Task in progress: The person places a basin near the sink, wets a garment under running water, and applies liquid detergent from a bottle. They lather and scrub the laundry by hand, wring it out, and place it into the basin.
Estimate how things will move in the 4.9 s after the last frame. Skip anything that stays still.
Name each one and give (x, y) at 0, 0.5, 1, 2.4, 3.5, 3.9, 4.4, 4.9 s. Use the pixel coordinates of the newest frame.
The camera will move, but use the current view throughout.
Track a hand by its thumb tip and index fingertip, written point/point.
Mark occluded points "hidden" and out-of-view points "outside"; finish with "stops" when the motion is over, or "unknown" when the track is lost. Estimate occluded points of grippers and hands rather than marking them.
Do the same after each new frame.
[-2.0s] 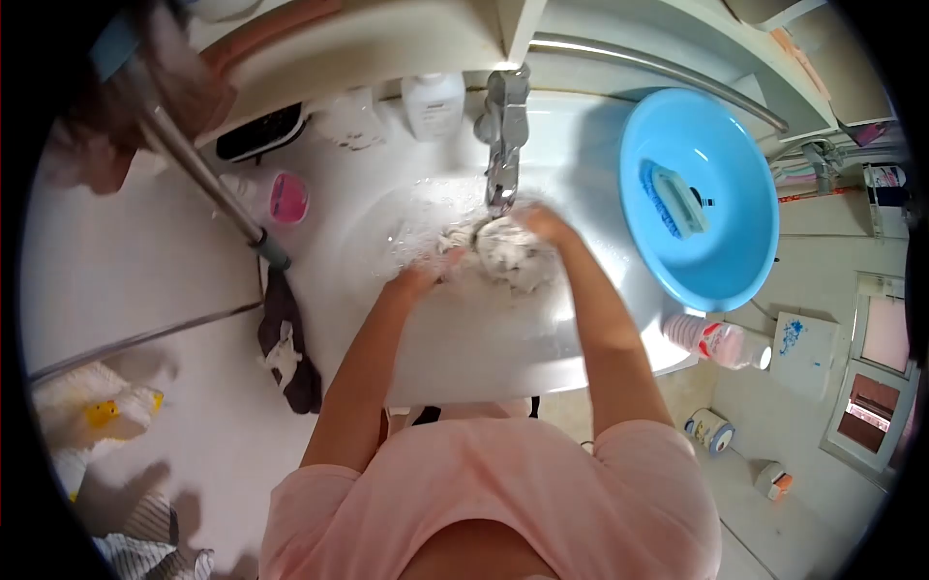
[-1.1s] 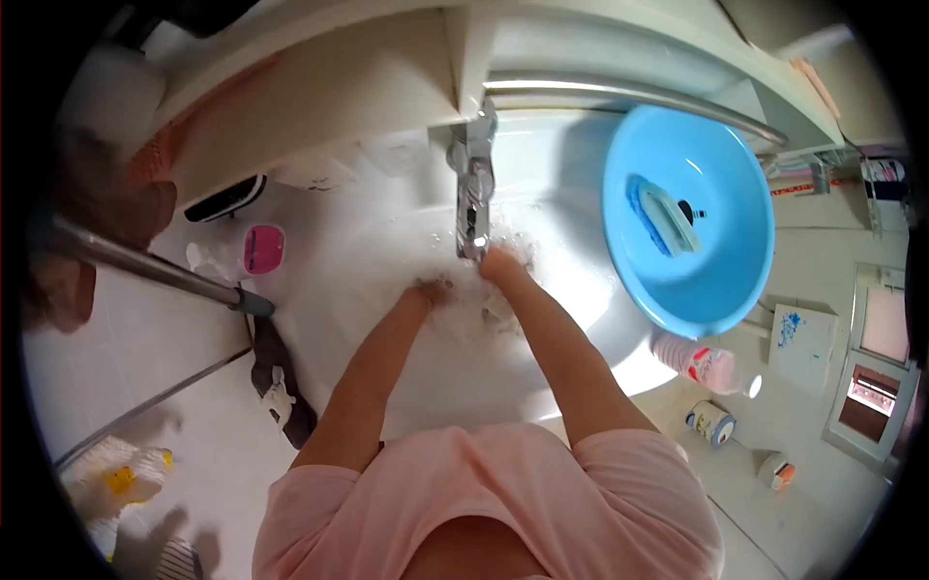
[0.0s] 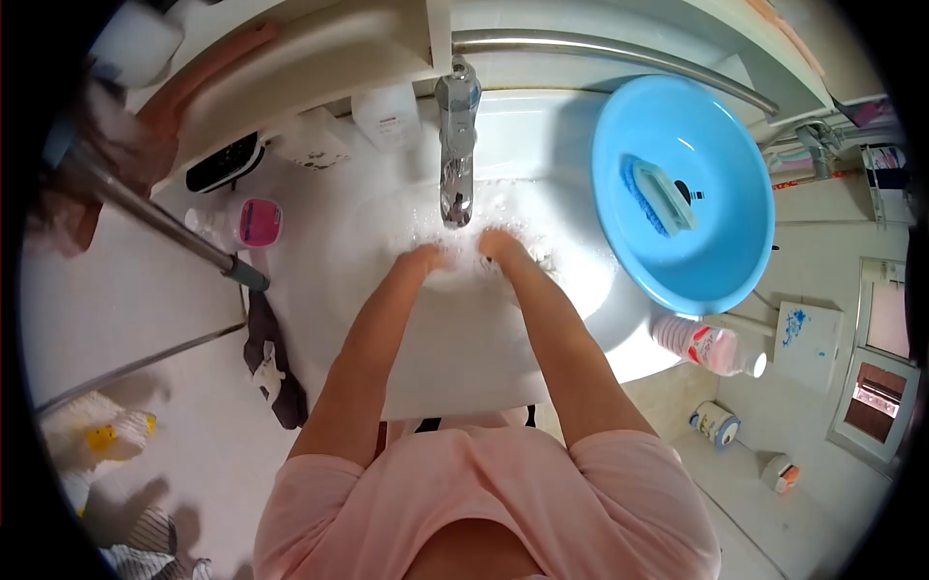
white garment: (486, 264) (474, 268) (454, 273) (516, 280) (513, 278) (520, 264) (470, 276) (444, 276)
left hand: (454, 276)/(452, 250) (430, 295)/(423, 256) (366, 291)/(360, 248) (436, 297)/(419, 258) (435, 308)/(429, 276) (435, 296)/(430, 267) (436, 295)/(432, 258) (433, 310)/(432, 274)
right hand: (479, 243)/(479, 244) (521, 247)/(535, 220) (511, 259)/(511, 239) (456, 294)/(458, 286) (437, 319)/(438, 299) (452, 263)/(455, 244) (517, 304)/(520, 272) (508, 282)/(516, 244)

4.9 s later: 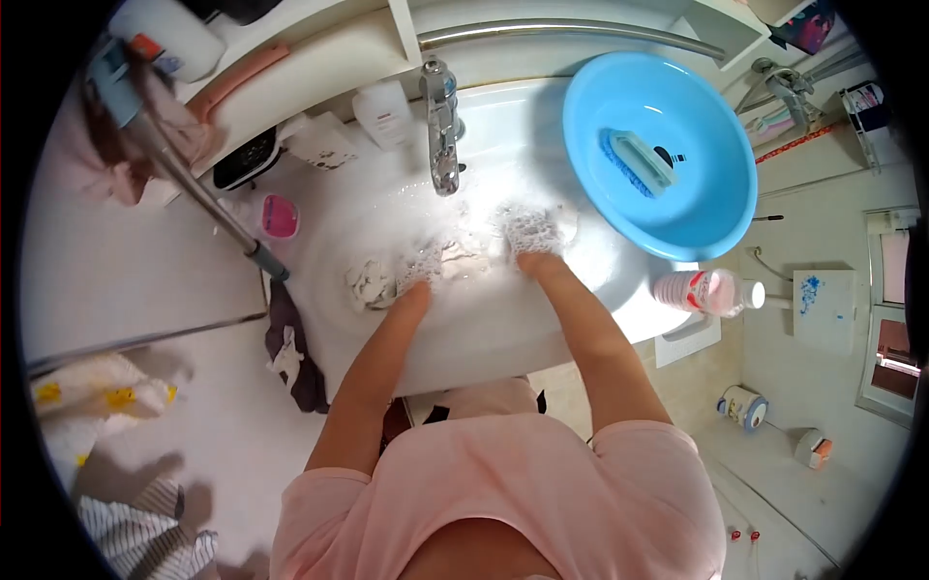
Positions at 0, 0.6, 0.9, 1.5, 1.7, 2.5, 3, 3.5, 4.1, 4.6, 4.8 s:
white garment: (450, 261) (466, 277) (456, 255) (443, 288) (451, 261) (481, 308) (425, 281) (414, 307) (426, 274) (394, 262) (410, 263)
left hand: (442, 295)/(440, 262) (463, 296)/(420, 203) (447, 283)/(394, 207) (446, 313)/(388, 199) (496, 367)/(424, 214) (481, 311)/(502, 287) (442, 270)/(404, 242) (384, 285)/(424, 268) (428, 239)/(427, 227) (438, 285)/(399, 227) (444, 295)/(367, 201)
right hand: (510, 261)/(514, 225) (456, 292)/(457, 186) (453, 256)/(477, 173) (433, 272)/(460, 189) (432, 234)/(488, 154) (433, 250)/(437, 229) (377, 248)/(384, 221) (375, 250)/(361, 167) (350, 229)/(355, 215) (405, 338)/(397, 243) (395, 333)/(393, 241)

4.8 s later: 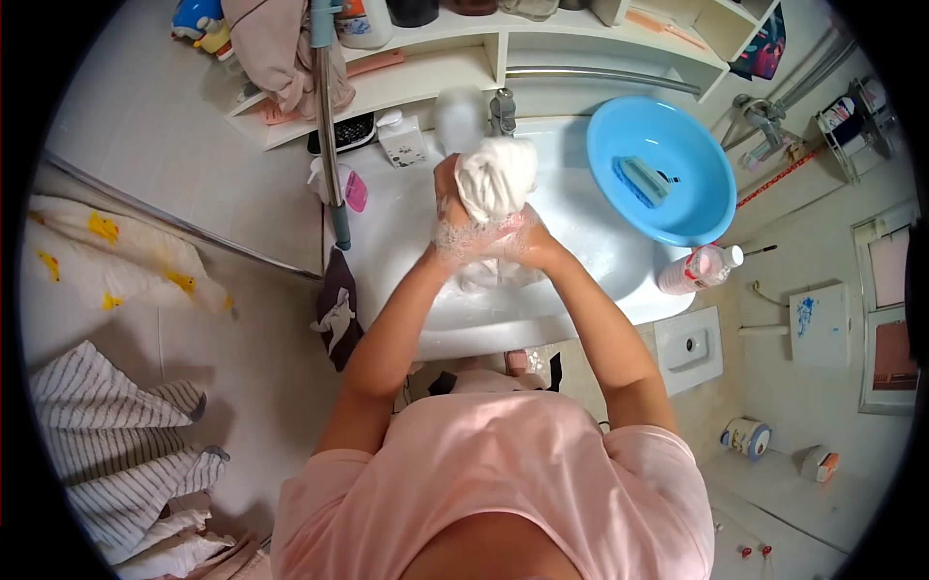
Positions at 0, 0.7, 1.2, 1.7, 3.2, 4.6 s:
white garment: (492, 203) (469, 203) (427, 173) (455, 204) (431, 191) (469, 216)
left hand: (516, 223)/(471, 157) (495, 246)/(475, 204) (469, 203)/(457, 179) (471, 191)/(474, 172) (463, 165)/(471, 155) (538, 234)/(537, 211)
right hand: (473, 254)/(475, 195) (437, 201)/(442, 163) (448, 252)/(466, 163) (455, 234)/(473, 179) (499, 153)/(494, 151) (522, 187)/(505, 187)

